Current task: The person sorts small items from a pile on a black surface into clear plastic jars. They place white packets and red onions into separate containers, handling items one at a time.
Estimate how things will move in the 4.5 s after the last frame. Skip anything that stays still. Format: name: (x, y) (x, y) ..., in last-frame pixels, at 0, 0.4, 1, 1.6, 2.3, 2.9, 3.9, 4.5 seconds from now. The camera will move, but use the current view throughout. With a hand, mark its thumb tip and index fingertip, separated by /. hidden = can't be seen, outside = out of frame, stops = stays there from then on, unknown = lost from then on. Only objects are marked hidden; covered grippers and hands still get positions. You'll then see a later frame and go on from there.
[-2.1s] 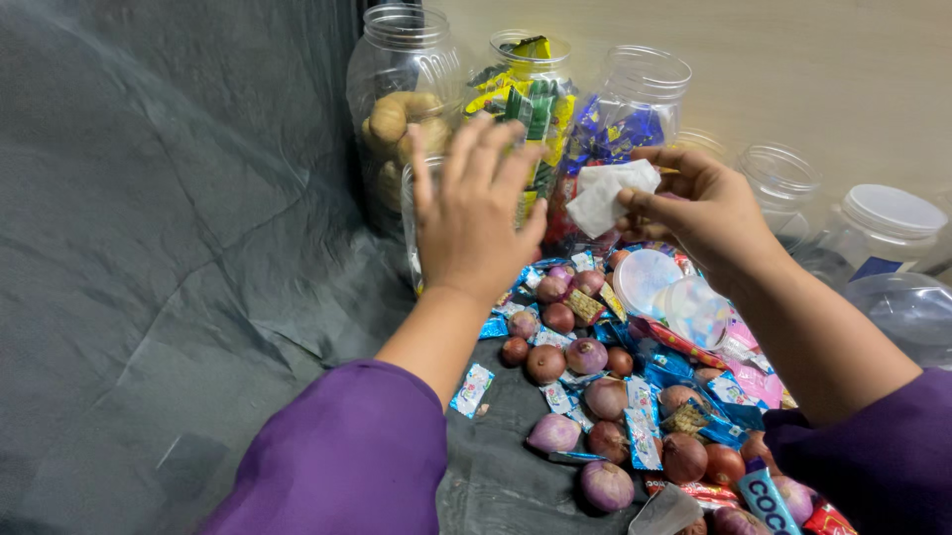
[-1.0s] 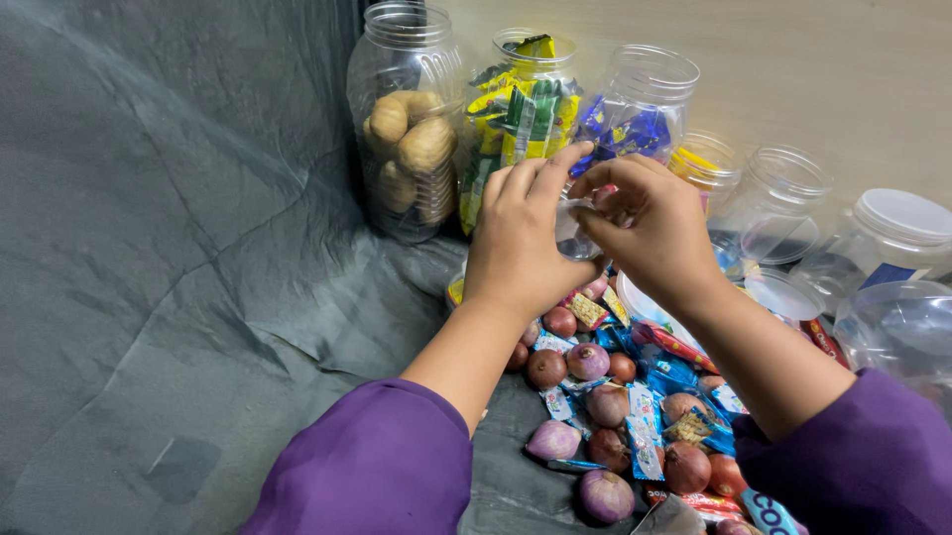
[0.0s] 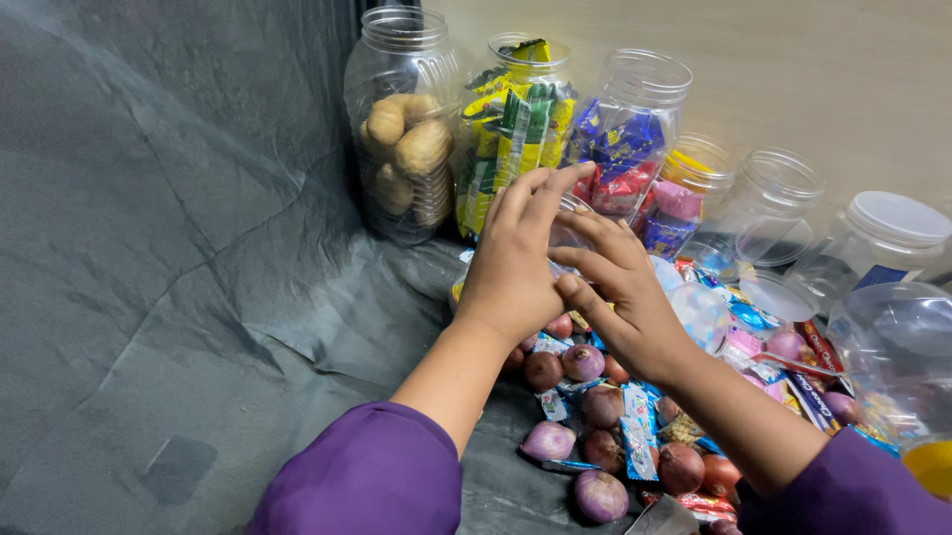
white tea bag packet: (547, 237) (537, 245) (403, 202) (417, 205) stops
small clear jar of white packets: (565, 238) (530, 246) (394, 218) (416, 215) (443, 217) stops
left hand: (571, 270)/(587, 165) (561, 278)/(497, 160) (436, 207)/(335, 139) (460, 249)/(377, 255) (623, 360)/(589, 303) (630, 368)/(595, 304) stops
right hand: (563, 287)/(546, 254) (580, 268)/(560, 214) (545, 358)/(536, 311) (543, 357)/(535, 318) (819, 271)/(818, 245) outside outside (917, 283)/(884, 238)

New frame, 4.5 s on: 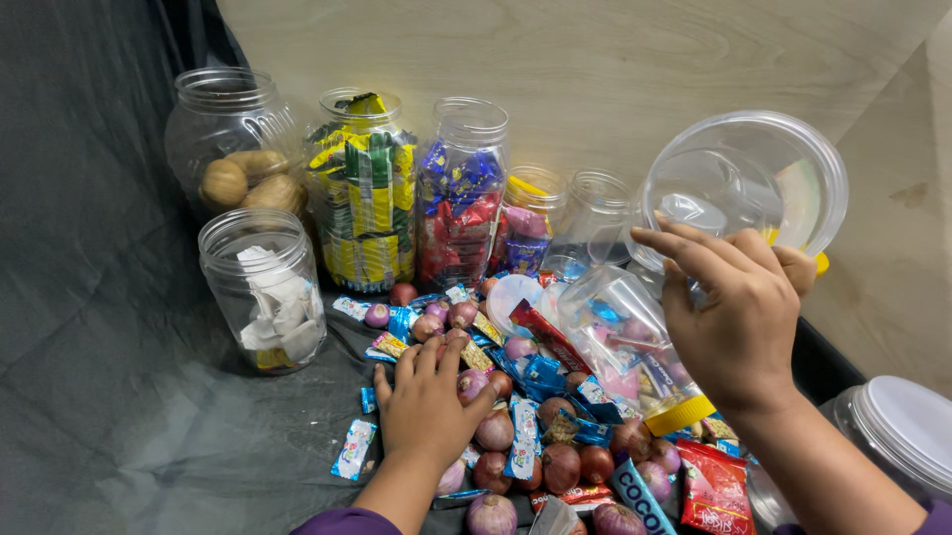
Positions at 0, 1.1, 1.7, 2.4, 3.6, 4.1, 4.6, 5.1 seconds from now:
large clear jar with colourful label: (729, 208) (609, 173) (505, 266) (345, 284) (434, 305) (441, 302) (450, 294) (475, 308)
left hand: (501, 385)/(459, 330) (582, 346)/(530, 163) (552, 337)/(477, 179) (408, 321)/(243, 238) (464, 331)/(398, 227) (449, 289)/(411, 238) (427, 287)/(392, 242) (545, 238)/(477, 141)
right hand: (669, 268)/(640, 238) (624, 274)/(625, 262) (584, 260)/(596, 213) (470, 416)/(462, 387) (497, 245)/(476, 237) (519, 250)/(495, 255) (519, 336)/(532, 294) (518, 392)/(513, 339)

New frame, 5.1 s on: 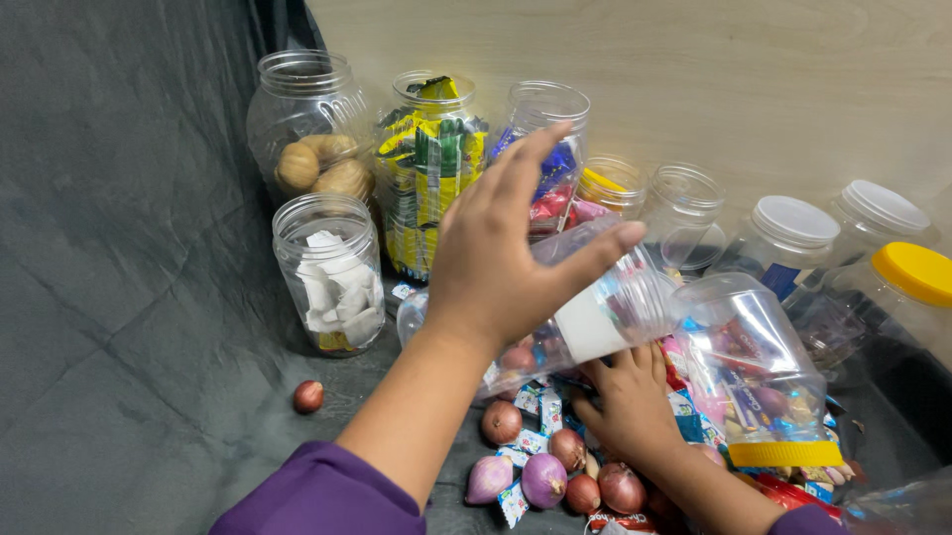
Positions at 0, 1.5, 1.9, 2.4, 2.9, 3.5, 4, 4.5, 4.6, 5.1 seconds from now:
large clear jar with colourful label: (543, 315) (509, 289) (494, 292) (496, 288) (509, 292) (511, 292) (514, 297) (517, 300) (514, 300) (518, 292)
pink onion: hidden (608, 224) (565, 264) hidden hidden hidden hidden hidden hidden hidden
small dark red onion: hidden (579, 385) (579, 385) (579, 385) (579, 385) (579, 385) (563, 412) (643, 266) (604, 290) hidden
left hand: (627, 245)/(555, 134) (548, 225)/(506, 171) (512, 226)/(489, 179) (518, 221)/(498, 179) (549, 226)/(520, 193) (553, 228)/(524, 195) (564, 234)/(536, 196) (571, 240)/(543, 204) (566, 238)/(538, 202) (560, 229)/(529, 194)
right hand: (576, 398)/(574, 343) (610, 242)/(594, 201) (580, 290)/(530, 251) (562, 309)/(542, 264) (568, 375)/(578, 326) (568, 376)/(571, 360) (572, 428)/(561, 382) (643, 278)/(634, 242) (614, 291)/(590, 257) (588, 388)/(637, 302)

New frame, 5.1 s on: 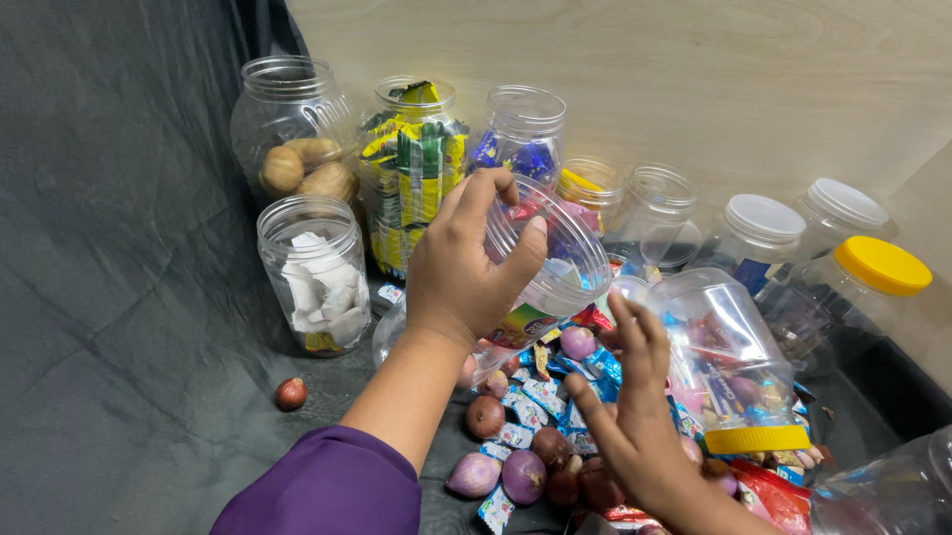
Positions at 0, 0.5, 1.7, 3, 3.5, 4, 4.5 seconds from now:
round purple onion: (524, 476) (524, 476) (650, 285) (484, 355) stops
pointed light purple onion: (474, 474) (474, 474) (474, 474) (474, 474) (474, 474) (474, 474) (504, 447)
right hand: (573, 381)/(618, 297) (543, 494)/(522, 433) (636, 307)/(649, 258) (607, 321)/(624, 245) (518, 491)/(492, 433) (505, 500)/(477, 435) (511, 480)/(512, 419)

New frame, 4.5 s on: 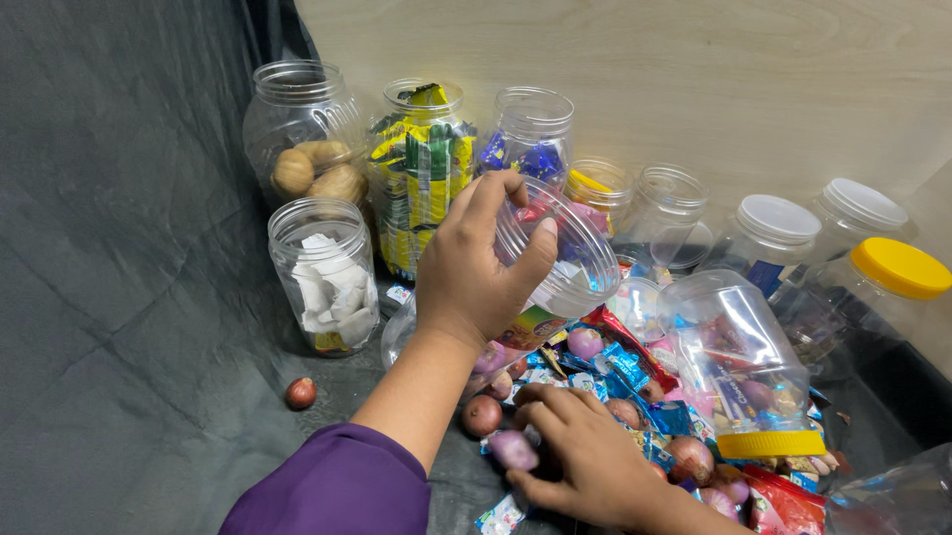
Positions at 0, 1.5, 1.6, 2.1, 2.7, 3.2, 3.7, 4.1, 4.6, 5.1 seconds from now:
small red onion: (556, 454) (556, 454) (556, 454) (549, 449) (604, 332) (616, 257) hidden hidden hidden hidden
large red-brown onion: (596, 478) (596, 478) (596, 478) (596, 478) (596, 478) (596, 478) (596, 478) (596, 478) (551, 418) (664, 270)
right hand: (520, 483)/(521, 421) (601, 361)/(622, 298) (581, 421)/(584, 354) (558, 458)/(555, 420) (600, 341)/(607, 315) (609, 270)/(630, 217) (611, 311)/(645, 246) (580, 521)/(547, 445) (554, 441)/(555, 393) (698, 257)/(670, 249)

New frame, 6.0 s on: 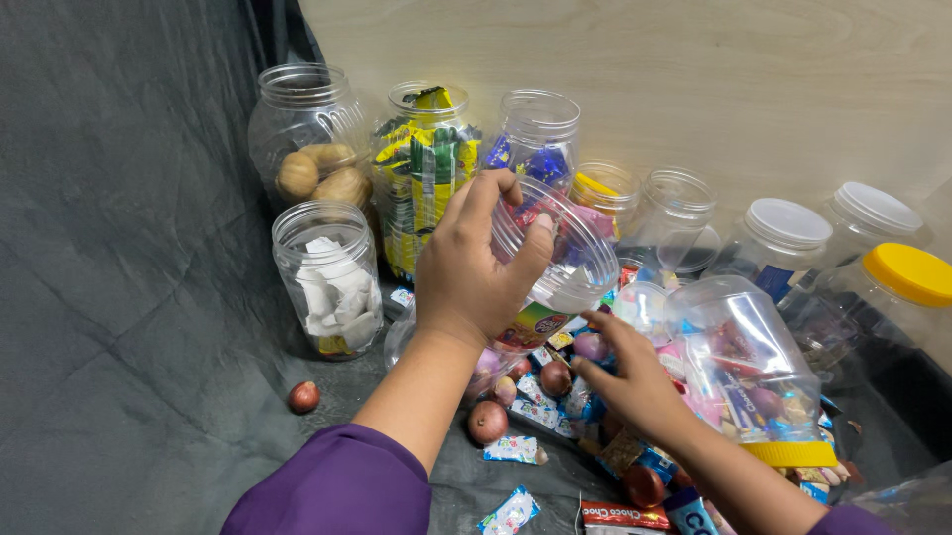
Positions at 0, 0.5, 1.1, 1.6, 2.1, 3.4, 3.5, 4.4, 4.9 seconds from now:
small purple onion: (591, 346) (587, 356) (640, 272) (601, 249) hidden hidden hidden hidden hidden
dark purple onion: hidden hidden hidden hidden hidden hidden hidden (655, 500) (679, 284)
left hand: (545, 224)/(516, 192) (548, 225)/(516, 197) (551, 226)/(518, 196) (553, 227)/(521, 196) (561, 234)/(531, 200) (546, 220)/(514, 191) (547, 219)/(514, 190) (560, 225)/(529, 197) (566, 230)/(534, 205)
right hand: (575, 363)/(582, 311) (581, 377)/(575, 340) (661, 254)/(639, 249) (614, 276)/(578, 243) (622, 295)/(592, 275) outside/(607, 518) (618, 521)/(595, 490) (624, 523)/(636, 478) (701, 262)/(679, 257)

